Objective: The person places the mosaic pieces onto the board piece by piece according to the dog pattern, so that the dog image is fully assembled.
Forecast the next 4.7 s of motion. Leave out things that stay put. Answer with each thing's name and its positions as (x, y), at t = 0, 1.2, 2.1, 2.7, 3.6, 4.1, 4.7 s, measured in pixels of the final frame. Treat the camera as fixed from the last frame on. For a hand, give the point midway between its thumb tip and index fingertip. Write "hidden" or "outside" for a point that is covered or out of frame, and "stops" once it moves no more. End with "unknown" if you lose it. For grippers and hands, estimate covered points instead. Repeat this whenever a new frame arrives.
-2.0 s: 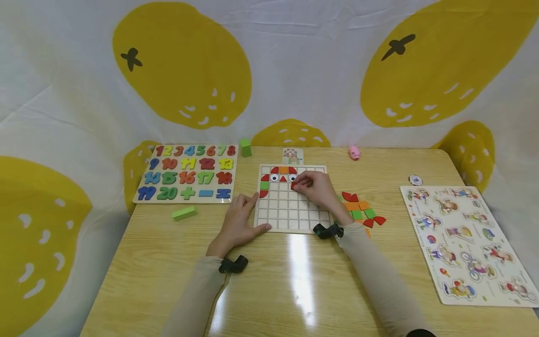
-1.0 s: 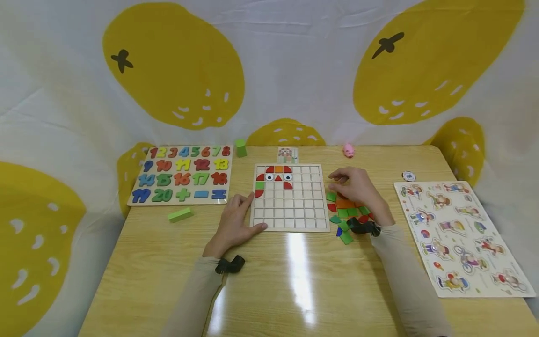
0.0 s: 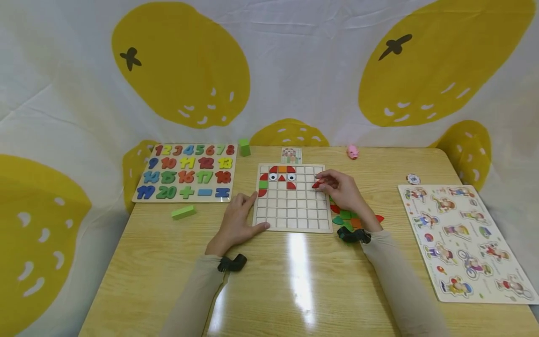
red quarter-circle tile: (317, 185) (292, 193) stops
red quarter-circle tile: (352, 196) (352, 196) (350, 196) (308, 177) (274, 185) stops
right hand: (318, 184) (302, 188) (352, 196) (311, 176) (273, 185) (271, 187) (307, 185)

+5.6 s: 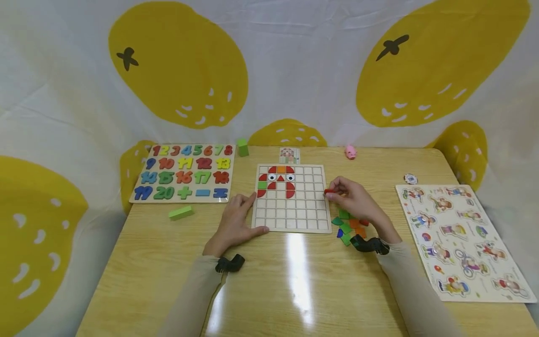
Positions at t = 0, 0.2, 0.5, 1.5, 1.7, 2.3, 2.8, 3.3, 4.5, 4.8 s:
red quarter-circle tile: (329, 191) (302, 185) (282, 187) (271, 192) stops
orange square tile: (342, 203) (342, 203) (342, 203) (342, 203) (342, 203) (340, 194) (339, 188) (283, 191) stops
right hand: (328, 196) (304, 186) (282, 189) (270, 195) (270, 194) (337, 197) (336, 190) (283, 194) (334, 195) (334, 193)

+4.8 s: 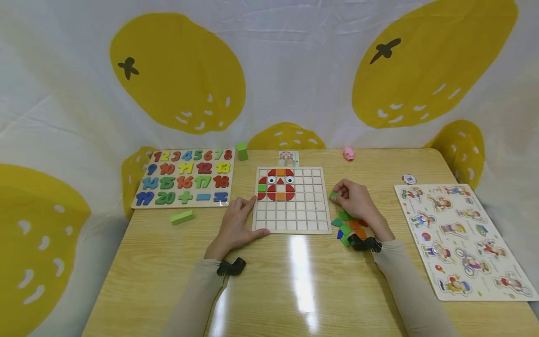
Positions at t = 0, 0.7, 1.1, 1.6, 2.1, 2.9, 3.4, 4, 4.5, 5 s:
light green square tile: (334, 196) (281, 204) stops
light green square tile: (344, 215) (344, 215) (344, 215) (344, 215) (341, 213) (283, 214) stops
light green square tile: (351, 215) (351, 215) (351, 215) (351, 215) (351, 215) (351, 215) (351, 215) (351, 215) (335, 207) (282, 222)
right hand: (333, 194) (280, 207) (281, 206) (342, 208) (345, 214) (283, 214) (280, 214) (348, 212) (334, 208) (282, 227)

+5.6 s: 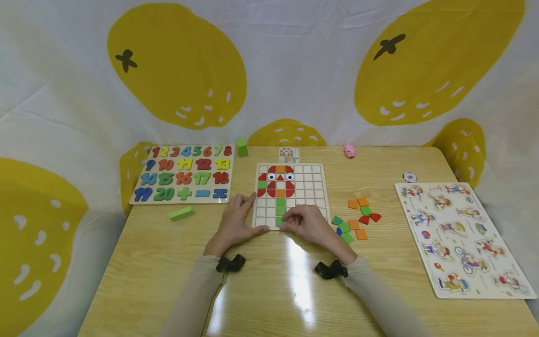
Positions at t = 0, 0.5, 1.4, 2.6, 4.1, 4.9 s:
orange square tile: (353, 203) (353, 203) (350, 199) (291, 202) stops
orange square tile: (363, 201) (363, 201) (363, 201) (363, 201) (291, 212) (291, 212)
right hand: (283, 225) (343, 226) (351, 198) (307, 199) (292, 215) (356, 223)

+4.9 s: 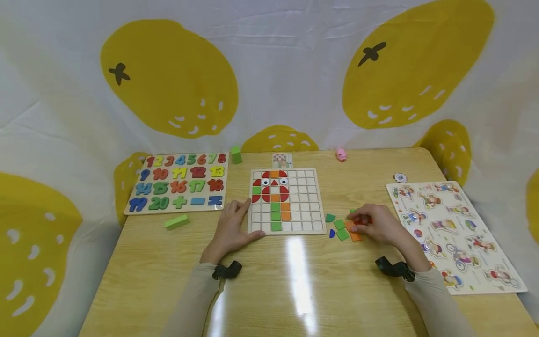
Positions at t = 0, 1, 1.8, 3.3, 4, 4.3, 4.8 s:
orange square tile: (350, 225) (295, 206) stops
orange square tile: (355, 236) hidden (353, 234) (295, 215) stops
dark green quarter-circle tile: (330, 218) (330, 218) (330, 218) hidden (329, 214) (334, 211) (308, 204)
right hand: (350, 224) (296, 208) (348, 238) (297, 218) (330, 216) (332, 215) (309, 199)

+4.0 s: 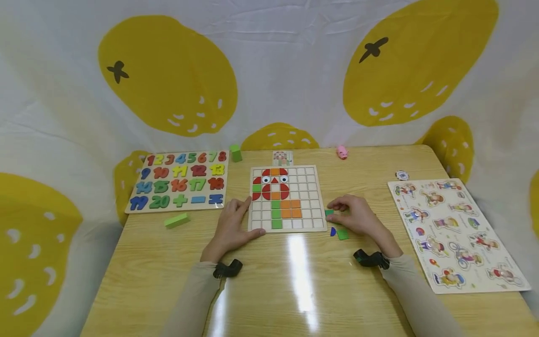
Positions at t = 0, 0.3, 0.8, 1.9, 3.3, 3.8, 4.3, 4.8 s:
dark green quarter-circle tile: (329, 213) (335, 210) (309, 202) stops
light green square tile: (343, 234) (343, 234) (343, 234) (342, 234) (306, 213) stops
light green square tile: (356, 212) (356, 212) (356, 212) (356, 212) (356, 212) (355, 212) (354, 212) (315, 213)
right hand: (330, 214) (333, 213) (310, 198) (340, 228) (307, 214) (319, 209) (356, 210) (317, 217)

